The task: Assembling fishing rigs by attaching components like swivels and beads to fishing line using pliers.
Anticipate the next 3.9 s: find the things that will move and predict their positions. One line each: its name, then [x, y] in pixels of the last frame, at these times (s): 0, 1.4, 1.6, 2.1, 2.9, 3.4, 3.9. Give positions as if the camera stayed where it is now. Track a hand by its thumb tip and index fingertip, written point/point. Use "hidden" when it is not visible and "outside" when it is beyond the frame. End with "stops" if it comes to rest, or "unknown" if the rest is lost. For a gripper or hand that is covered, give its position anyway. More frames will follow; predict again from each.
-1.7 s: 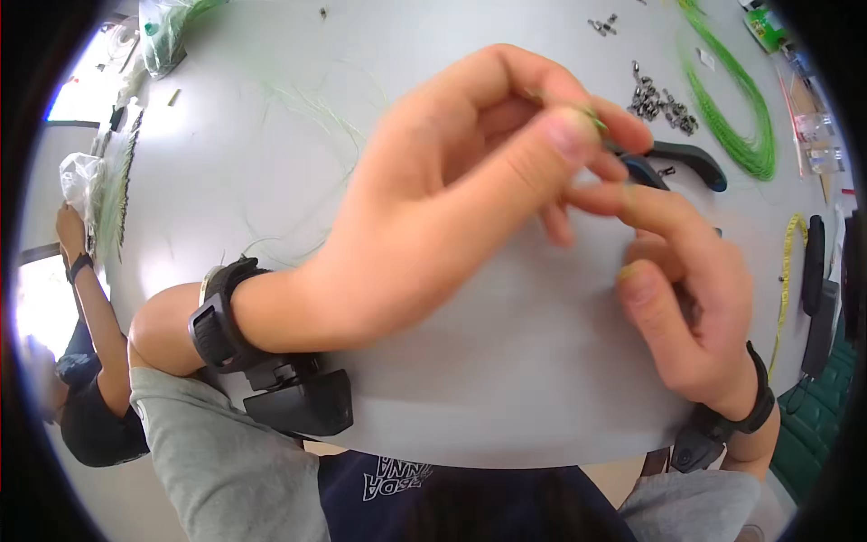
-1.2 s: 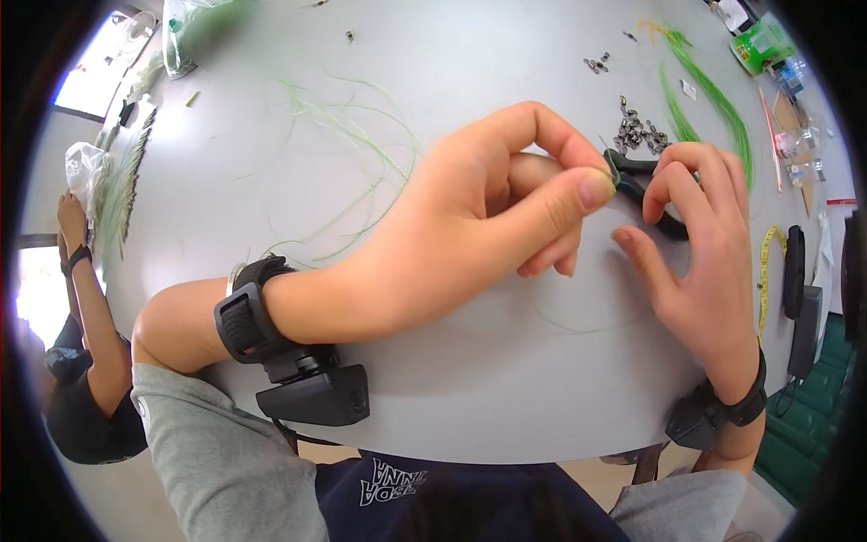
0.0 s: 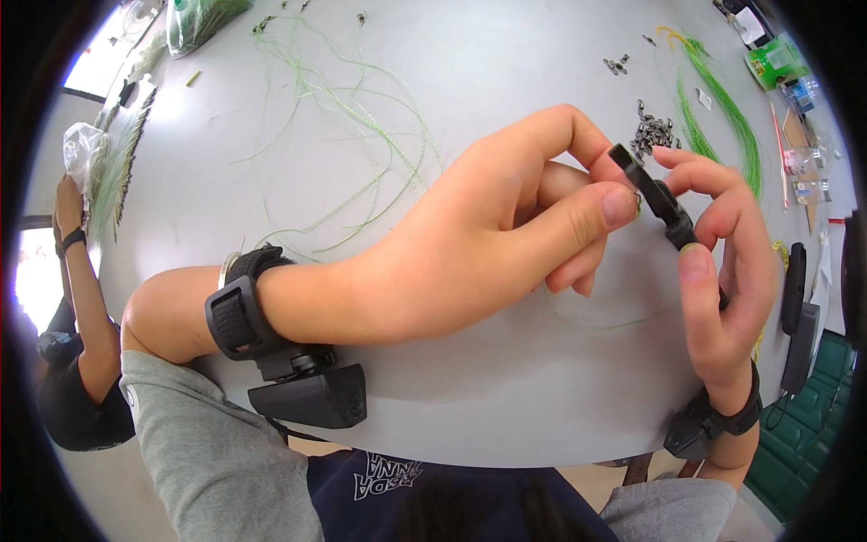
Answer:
black pliers with blue-trimmed handles: [673, 217] [677, 223] [673, 225] [682, 198] [648, 204] stops
green fishing line with metal swivel: [637, 196] [628, 198] [623, 207] [631, 176] [656, 298] [662, 258] [653, 255]
left hand: [625, 188]/[607, 195] [620, 226]/[518, 270] [613, 246]/[517, 286] [592, 218]/[493, 269] [630, 305]/[519, 359] [608, 309]/[508, 357] [615, 315]/[508, 366]
right hand: [700, 253]/[714, 251] [665, 238]/[668, 191] [657, 242]/[667, 188] [670, 210]/[679, 163] [661, 229]/[663, 182] [684, 254]/[660, 211] [664, 250]/[673, 230]

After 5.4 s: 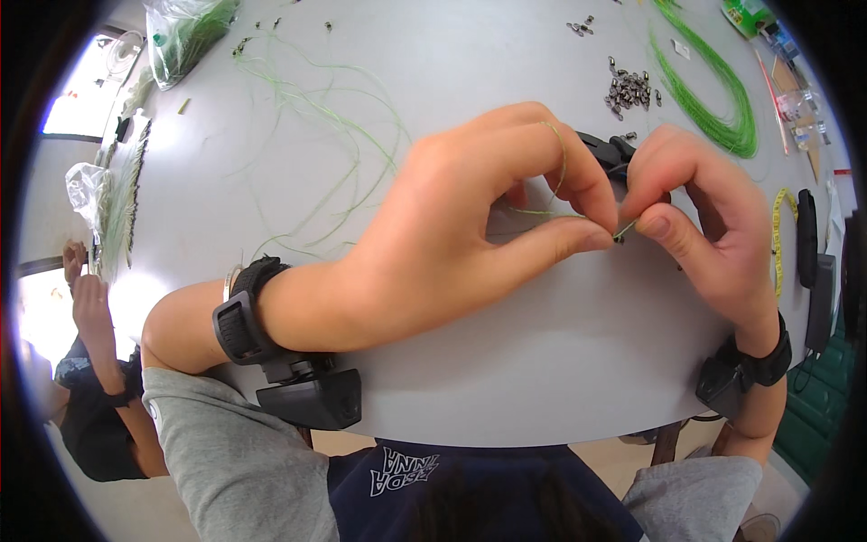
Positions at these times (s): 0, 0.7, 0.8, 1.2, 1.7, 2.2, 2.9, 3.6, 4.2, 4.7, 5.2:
green fishing line with metal swivel: [622, 232] [588, 251] [592, 252] [611, 219] [607, 236] [605, 228] [618, 230] [629, 215] [710, 178] [687, 172] [775, 108]
left hand: [569, 236]/[586, 213] [581, 267]/[583, 241] [584, 267]/[588, 241] [570, 239]/[582, 179] [572, 267]/[604, 193] [587, 252]/[584, 197] [574, 228]/[580, 201] [582, 211]/[573, 188] [572, 240]/[592, 221] [614, 223]/[628, 226] [516, 482]/[505, 464]
right hand: [635, 240]/[646, 213] [605, 265]/[621, 248] [626, 247]/[645, 217] [625, 235]/[633, 227] [621, 237]/[630, 229] [621, 239]/[627, 228] [635, 235]/[633, 222] [651, 225]/[646, 212] [727, 172]/[703, 149] [756, 88]/[730, 54] [774, 84]/[771, 79]

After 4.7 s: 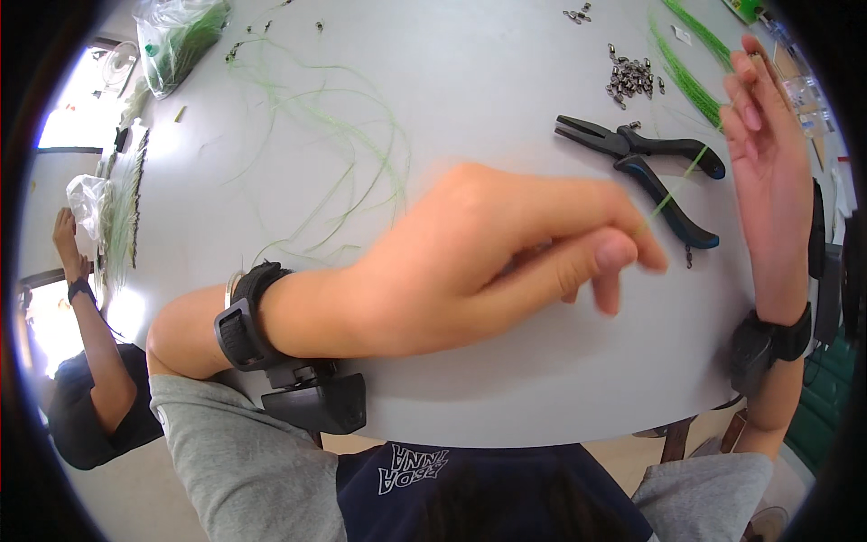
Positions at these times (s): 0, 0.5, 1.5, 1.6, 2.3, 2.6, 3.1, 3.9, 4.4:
green fishing line with metal swivel: [694, 165] [782, 98] [722, 96] [703, 77] [275, 48] [266, 38] [261, 31] hidden hidden
left hand: [618, 224]/[633, 224] [521, 484]/[511, 465] [711, 92]/[683, 68] [685, 55]/[662, 42] [252, 41]/[251, 40] [241, 35]/[243, 31] [233, 44]/[247, 31] outside [607, 41]/[582, 13]
right hand: [761, 77]/[733, 42] [778, 71]/[775, 66] [727, 131]/[742, 98] [716, 122]/[724, 79] [405, 274]/[385, 255] [586, 126]/[562, 125] [709, 62]/[702, 54] [693, 76]/[699, 72] [686, 66]/[688, 62]

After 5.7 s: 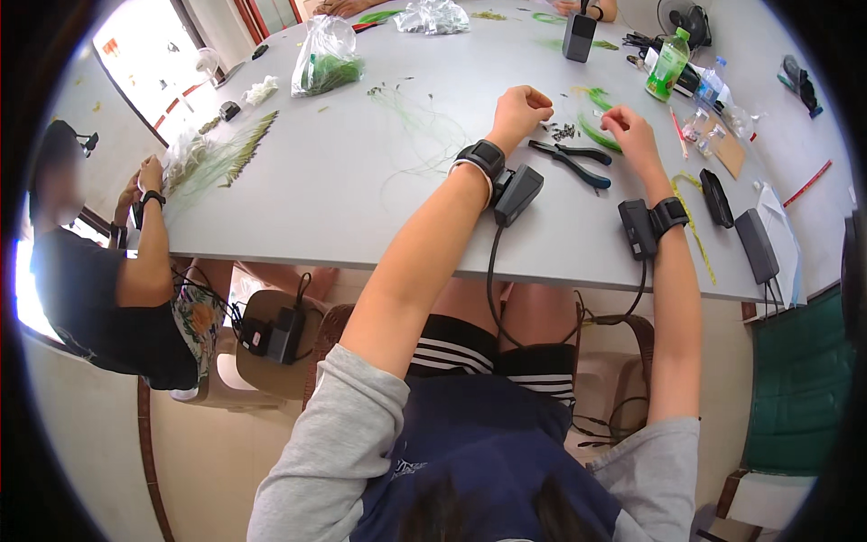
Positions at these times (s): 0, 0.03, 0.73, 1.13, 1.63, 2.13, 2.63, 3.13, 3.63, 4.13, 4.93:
green fishing line strand: [583, 119] [582, 119] [573, 119] [571, 124] [569, 126] [567, 127] [566, 129] [575, 123] [579, 122] [578, 117] [583, 106]
small metal swivel: [553, 112] [550, 112] [565, 117] [566, 126] [565, 127] hidden hidden hidden hidden hidden hidden
left hand: [547, 111]/[544, 105] [548, 112]/[544, 105] [563, 119]/[558, 109] [565, 125]/[560, 111] [565, 127]/[560, 112] [565, 127]/[556, 101] [565, 131]/[556, 102] [568, 129]/[566, 113] [573, 129]/[579, 118] [567, 118]/[577, 113] [571, 104]/[579, 96]
right hand: [601, 118]/[601, 117] [604, 115]/[603, 114] [581, 122]/[585, 115] [576, 126]/[580, 120] [573, 129]/[575, 122] [572, 127]/[561, 110] [571, 129]/[570, 124] [580, 117]/[580, 119] [587, 109]/[586, 112] [586, 105]/[586, 105] [593, 101]/[593, 102]

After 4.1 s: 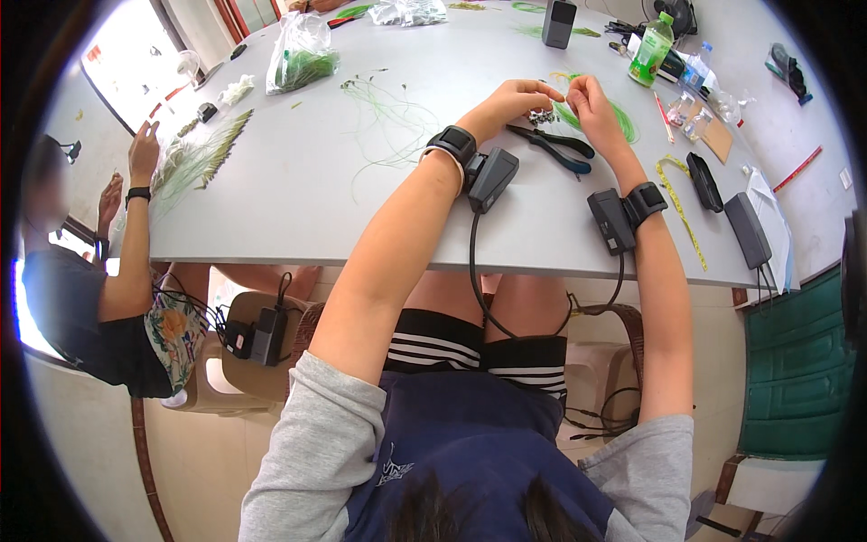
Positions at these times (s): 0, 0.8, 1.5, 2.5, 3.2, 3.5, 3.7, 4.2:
green fishing line strand: [564, 103] [568, 92] [571, 90] [574, 84] stops
left hand: [552, 103]/[562, 98] [556, 89]/[564, 82] [545, 60]/[571, 74] [555, 64]/[566, 90] [515, 38]/[573, 65] [536, 56]/[555, 94] [516, 44]/[567, 69] [545, 60]/[567, 94]
right hand: [572, 90]/[572, 91] [579, 86]/[579, 88] [581, 85]/[578, 87] [587, 80]/[585, 81] stops

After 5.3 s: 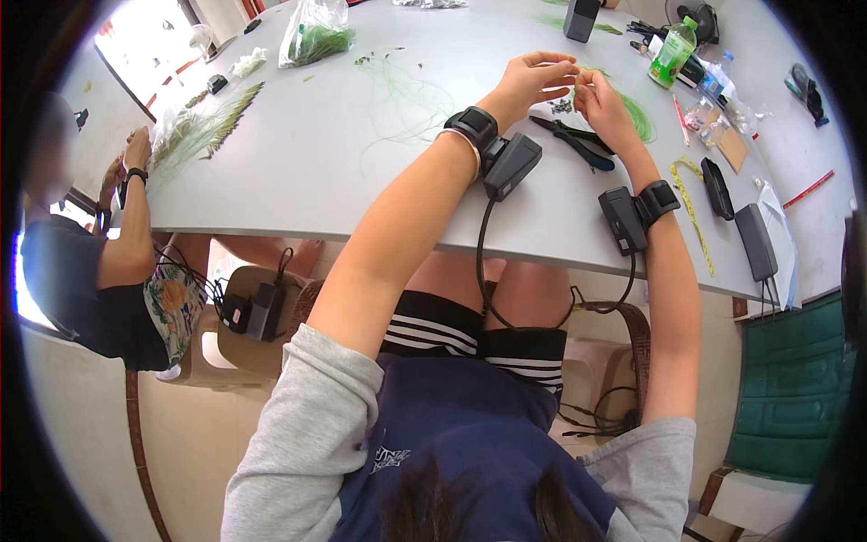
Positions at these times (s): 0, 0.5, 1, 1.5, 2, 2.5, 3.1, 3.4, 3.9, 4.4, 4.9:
left hand: [570, 64]/[574, 62] [582, 78]/[580, 81] [582, 80]/[581, 85] [581, 93]/[578, 100] [577, 88]/[575, 95] [573, 85]/[572, 90] [567, 79]/[565, 80] [554, 70]/[554, 71] [572, 67]/[571, 68] [579, 84]/[575, 85] [579, 82]/[578, 83]
right hand: [578, 83]/[575, 85] [588, 81]/[586, 82] [588, 81]/[586, 80] [585, 91]/[585, 91] [587, 88]/[587, 88] [587, 89]/[588, 90] [583, 95]/[579, 103] [599, 96]/[599, 108] [624, 66]/[609, 69] [587, 90]/[587, 87] [588, 92]/[587, 91]

